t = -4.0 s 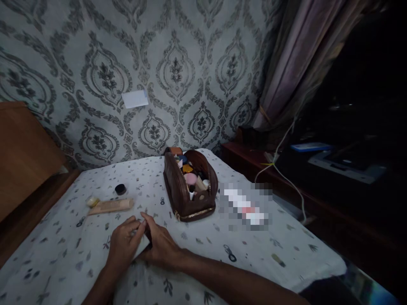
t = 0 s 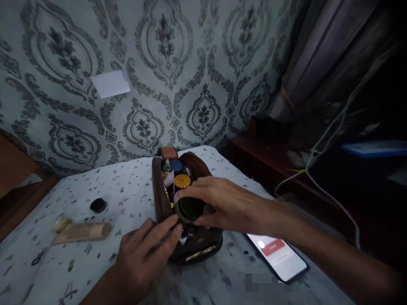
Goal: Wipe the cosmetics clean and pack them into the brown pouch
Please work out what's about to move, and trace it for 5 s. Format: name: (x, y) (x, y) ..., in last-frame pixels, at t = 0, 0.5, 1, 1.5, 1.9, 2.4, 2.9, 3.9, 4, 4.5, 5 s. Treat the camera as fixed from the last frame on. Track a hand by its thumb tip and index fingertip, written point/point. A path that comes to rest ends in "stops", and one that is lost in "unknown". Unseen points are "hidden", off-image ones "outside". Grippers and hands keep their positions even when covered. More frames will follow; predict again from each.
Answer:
green jar with dark lid: (189, 209) (190, 166) (188, 166) (180, 178) (189, 196) (189, 205) (185, 213) hidden hidden hidden hidden
white wipe: hidden hidden hidden (176, 245) (180, 251) (182, 252) (180, 257) (178, 276) (175, 288) hidden hidden
left hand: (158, 243)/(180, 228) (156, 245)/(179, 229) (156, 246)/(180, 231) (178, 246)/(186, 226) (186, 256)/(191, 242) (184, 247)/(203, 238) (168, 246)/(184, 237) (169, 264)/(181, 253) (166, 276)/(180, 263) outside/(141, 300) (82, 286)/(94, 272)
right hand: (196, 217)/(177, 201) (194, 172)/(185, 160) (192, 173)/(187, 163) (179, 184)/(176, 170) (192, 204)/(180, 188) (193, 212)/(182, 202) (194, 218)/(179, 206) (197, 223)/(195, 238) (198, 224)/(196, 239) (196, 225)/(177, 242) unknown

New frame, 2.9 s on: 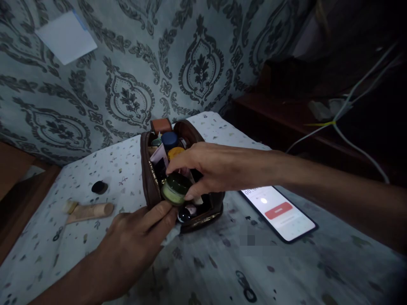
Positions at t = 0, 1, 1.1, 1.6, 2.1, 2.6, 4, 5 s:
small black-lidded jar: (99, 188) (99, 188) (99, 188) (99, 188) (99, 188) (99, 188) (136, 239) (136, 236)
white wipe: (171, 235) (170, 252) (167, 263) hidden hidden hidden (119, 263) (116, 256)
left hand: (157, 226)/(176, 213) (160, 242)/(174, 231) (158, 253)/(172, 240) (117, 289)/(139, 272) (94, 257)/(103, 245) (77, 195)/(83, 185) (116, 238)/(124, 225) (115, 239)/(124, 224)
right hand: (186, 194)/(168, 183) (191, 198)/(190, 213) (193, 199)/(191, 213) (189, 201)/(170, 219) unknown

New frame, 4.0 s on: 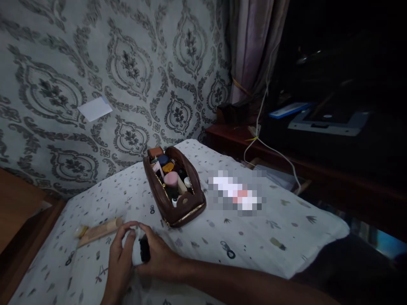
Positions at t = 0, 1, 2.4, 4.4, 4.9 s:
small black-lidded jar: (144, 248) (144, 243) (144, 231) (151, 244) (200, 188)
white wipe: (136, 251) (133, 248) (133, 243) (128, 269) (169, 214)
left hand: (134, 228)/(137, 224) (133, 230)/(136, 226) (131, 245)/(129, 221) (128, 234)/(136, 254) (170, 211)/(171, 193)
right hand: (134, 276)/(135, 226) (132, 262)/(130, 235) (132, 246)/(141, 230) (141, 255)/(136, 238) (194, 192)/(193, 172)

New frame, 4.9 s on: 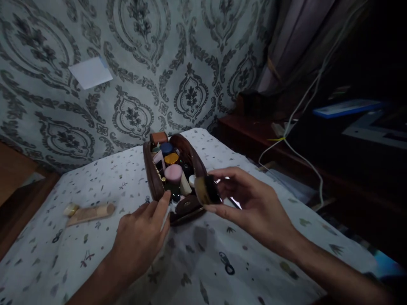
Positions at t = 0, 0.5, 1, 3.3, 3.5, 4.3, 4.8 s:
small black-lidded jar: (207, 191) (171, 179) (171, 184) hidden hidden hidden hidden
small yellow jar: hidden hidden hidden (80, 213) (91, 222) (98, 245) (95, 241)
white wipe: (166, 217) (163, 220) (161, 222) (70, 233) (72, 238) (92, 256) (75, 265)
left hand: (168, 214)/(171, 191) (163, 210)/(167, 195) (162, 214)/(168, 194) (66, 215)/(65, 208) (72, 227)/(84, 213) (90, 247)/(98, 232) (77, 248)/(89, 237)
right hand: (204, 203)/(207, 176) (173, 188)/(167, 174) (177, 188)/(160, 175) (102, 216)/(102, 207) (95, 220)/(95, 213) (93, 255)/(99, 237) (93, 249)/(97, 230)

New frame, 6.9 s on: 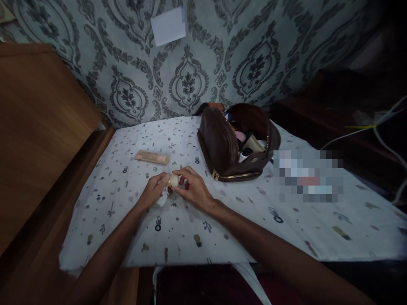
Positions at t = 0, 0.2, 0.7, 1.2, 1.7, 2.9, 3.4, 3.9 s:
white wipe: (163, 197) (163, 196) (165, 189) (166, 182) (172, 186) (172, 186) (166, 193) (173, 190)
left hand: (170, 174)/(169, 186) (171, 175)/(170, 184) (175, 183)/(174, 173) (176, 182)/(172, 171) (176, 182)/(179, 170) (171, 177)/(179, 175) (171, 176)/(175, 180) (170, 181)/(179, 171)
right hand: (172, 186)/(170, 174) (171, 184)/(171, 173) (177, 172)/(178, 182) (178, 174)/(177, 172) (171, 187)/(176, 175) (167, 192)/(172, 181) (170, 188)/(173, 179) (171, 185)/(177, 171)

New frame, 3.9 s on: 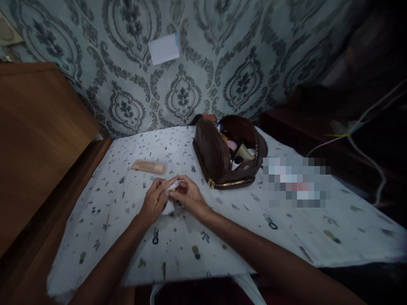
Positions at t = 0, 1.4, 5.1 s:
small yellow jar: (172, 193) (199, 174) (229, 126)
white wipe: (170, 199) (178, 202) hidden
left hand: (167, 191)/(175, 181) (177, 195)/(177, 198) unknown
right hand: (168, 194)/(173, 181) (193, 184)/(193, 169) (230, 125)/(227, 124)

